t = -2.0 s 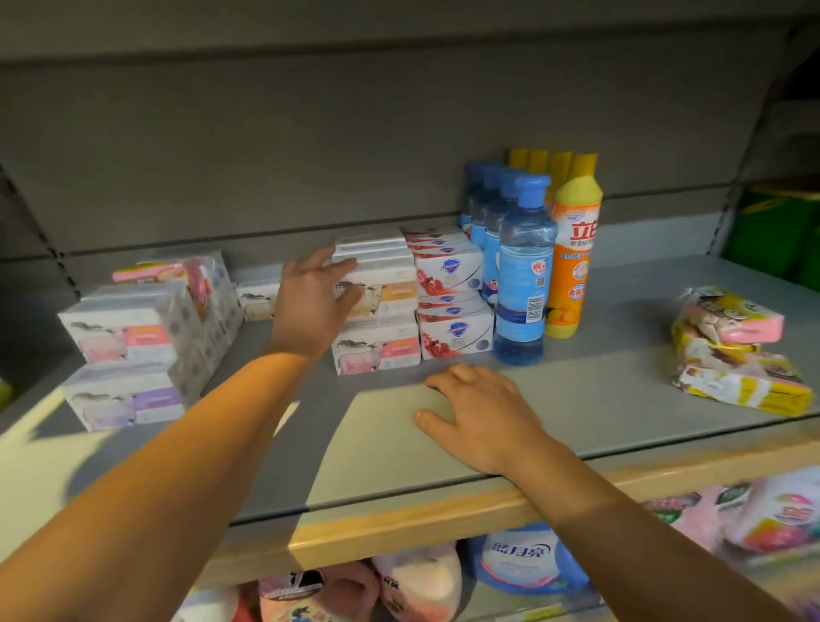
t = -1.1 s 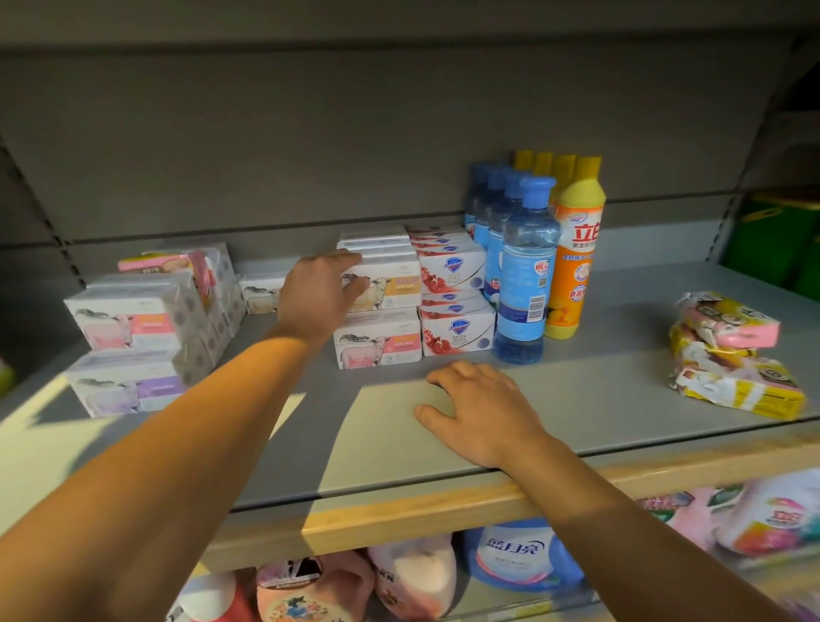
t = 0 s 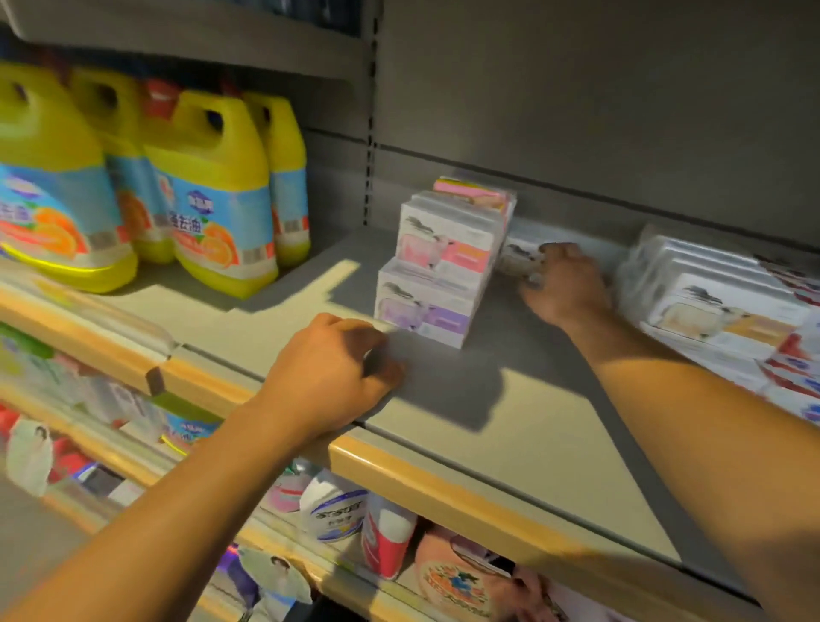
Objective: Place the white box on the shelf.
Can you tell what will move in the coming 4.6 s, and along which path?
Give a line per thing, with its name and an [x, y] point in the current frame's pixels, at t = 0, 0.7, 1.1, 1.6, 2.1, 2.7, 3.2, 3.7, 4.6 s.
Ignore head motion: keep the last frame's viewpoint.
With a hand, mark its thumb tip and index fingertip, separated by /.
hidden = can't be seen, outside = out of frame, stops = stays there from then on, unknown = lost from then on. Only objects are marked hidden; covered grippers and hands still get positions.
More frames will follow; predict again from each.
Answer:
white soap box with orange label: [528, 254] [526, 263] [566, 265] [708, 454] [704, 447] [728, 459] [723, 415] [732, 333] [722, 331]
left hand: [402, 361]/[383, 355] [405, 360]/[386, 350] [406, 354]/[403, 329] [651, 394]/[674, 384] [653, 393]/[662, 429] [675, 445]/[684, 402] [674, 408]/[691, 362] [703, 321]/[703, 278] [683, 323]/[688, 293]
right hand: [520, 285]/[541, 253] [531, 269]/[560, 241] [578, 264]/[600, 233] [741, 443]/[731, 402] [765, 454]/[740, 435] [753, 489]/[814, 428] [781, 490]/[785, 432] [762, 508]/[763, 461] [780, 343]/[773, 316]

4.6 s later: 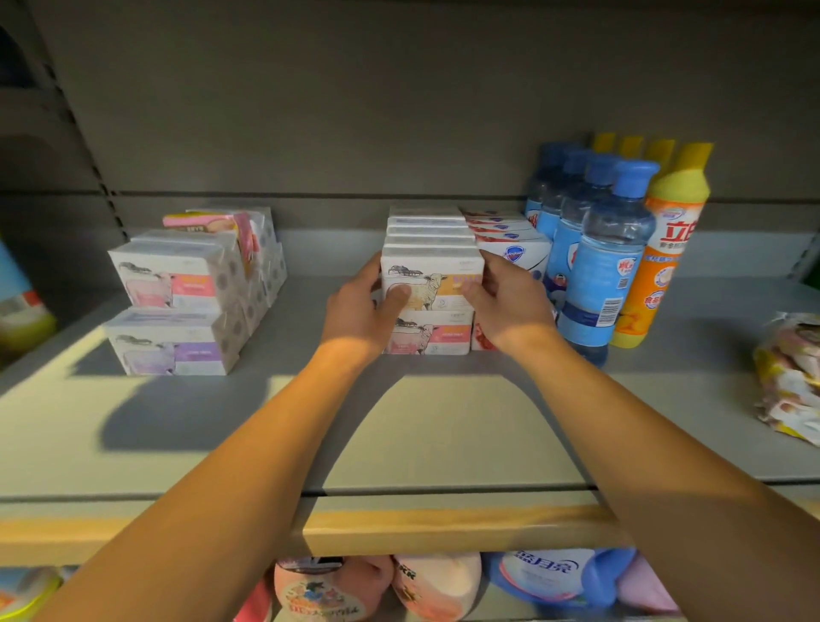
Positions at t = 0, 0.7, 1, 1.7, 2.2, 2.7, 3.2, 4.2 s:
white soap box with purple label: [169, 346] [169, 346] [169, 346] [172, 348] [262, 386] [322, 381] [333, 397] [322, 355]
left hand: [401, 285]/[401, 259] [222, 370]/[227, 355] [91, 417]/[78, 426] [98, 425]/[78, 440] [211, 364]/[226, 357] [268, 345]/[315, 367] [296, 379]/[294, 352] [314, 353]/[315, 314]
right hand: [466, 279]/[462, 259] [312, 336]/[324, 279] [185, 358]/[192, 303] [203, 347]/[200, 308] [307, 340]/[288, 337] [352, 387]/[360, 355] [367, 392]/[381, 330] [399, 413]/[414, 373]

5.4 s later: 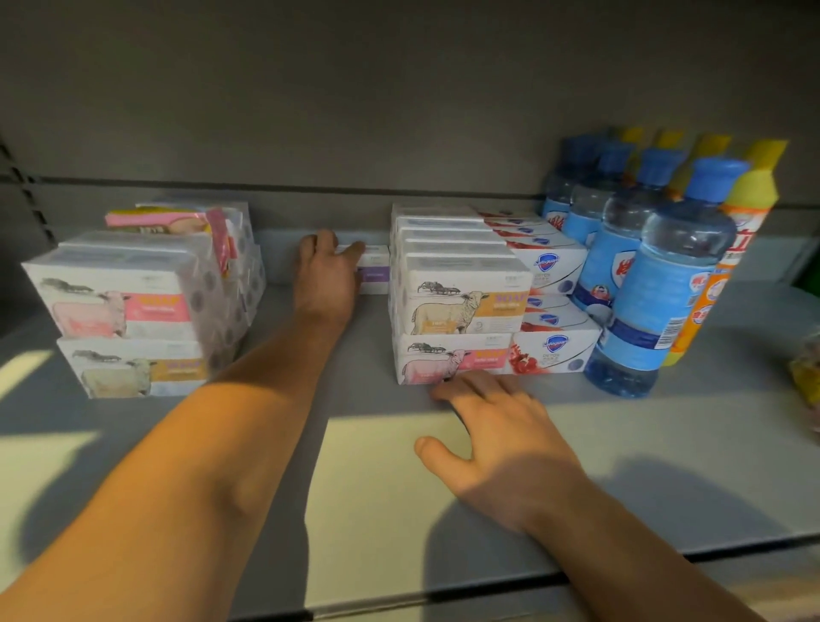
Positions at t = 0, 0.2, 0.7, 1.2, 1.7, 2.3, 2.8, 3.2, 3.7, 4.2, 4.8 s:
white soap box with pink label: [113, 299] [113, 299] [113, 299] [113, 299] [117, 299] [182, 422] [318, 455] [318, 446] [332, 444] [338, 432] [343, 451]
left hand: [350, 274]/[354, 245] [354, 273]/[350, 238] [294, 384]/[296, 356] [50, 495]/[31, 518] [58, 502]/[30, 527] [15, 459]/[27, 417] [274, 409]/[284, 418] [235, 392]/[287, 429] [276, 424]/[275, 407] [277, 457]/[247, 387] [318, 470]/[335, 400]
right hand: [421, 439]/[431, 394] [422, 437]/[431, 392] [415, 435]/[418, 400] [156, 338]/[165, 262] [178, 321]/[159, 252] [223, 428]/[201, 355] [358, 498]/[358, 395] [364, 440]/[362, 407] [372, 446]/[382, 377] [387, 452]/[389, 366] [436, 441]/[440, 385]

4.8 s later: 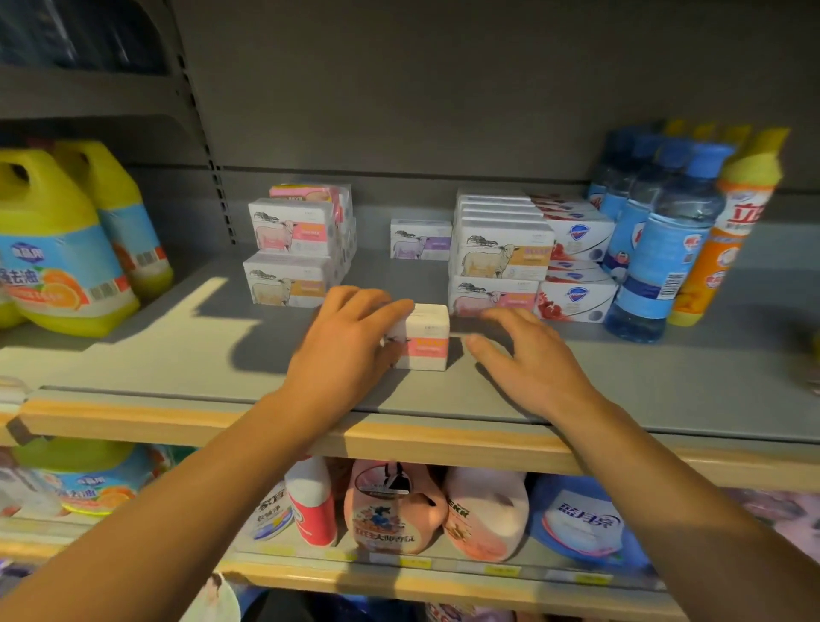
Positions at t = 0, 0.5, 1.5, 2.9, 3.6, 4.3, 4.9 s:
white soap box with pink label: [407, 337] [417, 272] [423, 245] stops
white soap box with orange label: [287, 282] [287, 282] [287, 282] [292, 305] [403, 319] [402, 314] [404, 334]
left hand: [391, 346]/[405, 304] [413, 272]/[415, 243] [415, 258]/[410, 234] [261, 337]/[252, 317] [354, 288]/[381, 327] [382, 321]/[366, 285] [382, 340]/[375, 294]
right hand: [468, 337]/[477, 310] [468, 352]/[479, 327] [470, 353]/[478, 330] [315, 292]/[313, 274] [431, 306]/[430, 305] [423, 334]/[435, 276] [423, 346]/[430, 297]

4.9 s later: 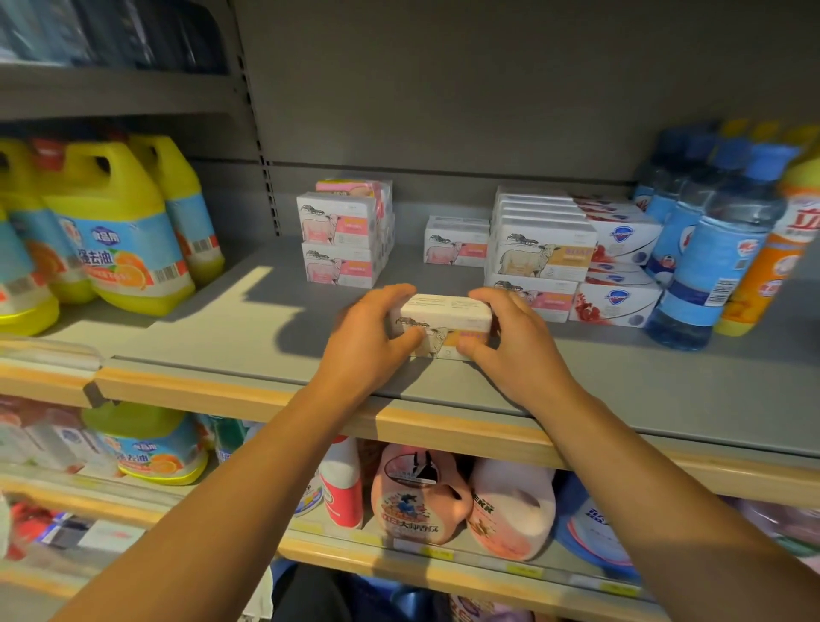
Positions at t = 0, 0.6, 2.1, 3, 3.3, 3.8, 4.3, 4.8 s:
white soap box with orange label: [441, 327] [440, 297] [451, 251] stops
white soap box with pink label: [336, 221] [336, 221] [336, 221] [339, 226] [360, 272] [435, 316] [438, 319] [436, 308]
left hand: [420, 332]/[415, 288] [434, 299]/[442, 265] [327, 312]/[328, 304] [314, 316]/[299, 326] [314, 310]/[310, 307] [407, 304]/[409, 288] [407, 292]/[415, 318] [406, 301]/[406, 275]
right hand: [459, 340]/[467, 293] [506, 351]/[524, 325] [459, 325]/[465, 301] [365, 214]/[372, 204] [393, 256]/[395, 249] [465, 305]/[468, 284] [458, 319]/[465, 296] [470, 322]/[470, 278]

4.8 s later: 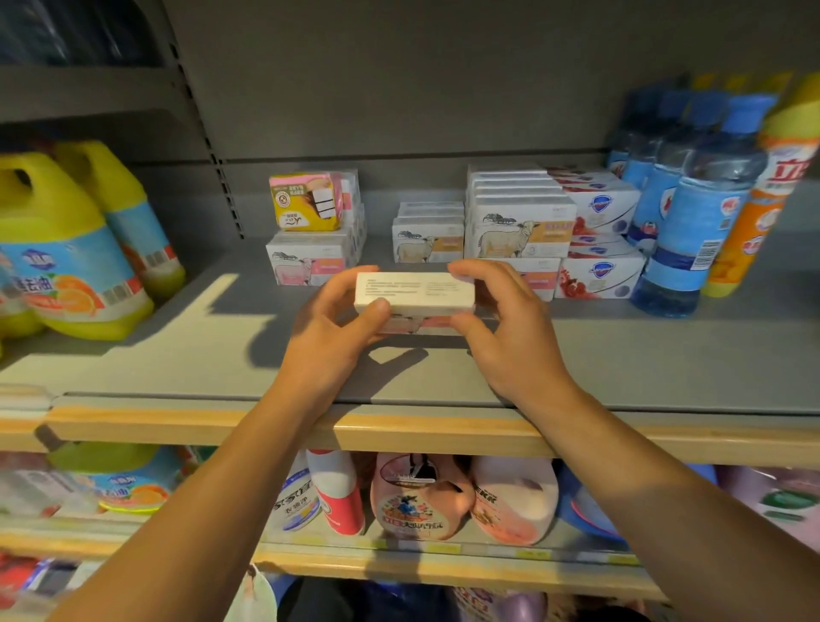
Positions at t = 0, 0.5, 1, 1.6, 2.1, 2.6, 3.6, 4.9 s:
white soap box with pink label: [415, 303] [426, 319] [427, 316] [438, 247] [431, 246] stops
white soap box with pink label: [307, 262] [307, 262] [307, 262] [307, 262] [307, 262] [321, 264] [488, 306] [478, 303]
left hand: [382, 298]/[380, 269] [401, 325]/[396, 283] [411, 323]/[413, 288] [431, 248]/[428, 222] [425, 243]/[417, 216] [328, 272]/[303, 242] [434, 280]/[461, 300] [437, 326]/[427, 267]
right hand: [454, 313]/[448, 266] [455, 319]/[450, 278] [496, 334]/[502, 305] [490, 342]/[494, 314] [489, 343]/[492, 312] [488, 342]/[492, 312] [512, 291]/[498, 293] [499, 329]/[506, 262]

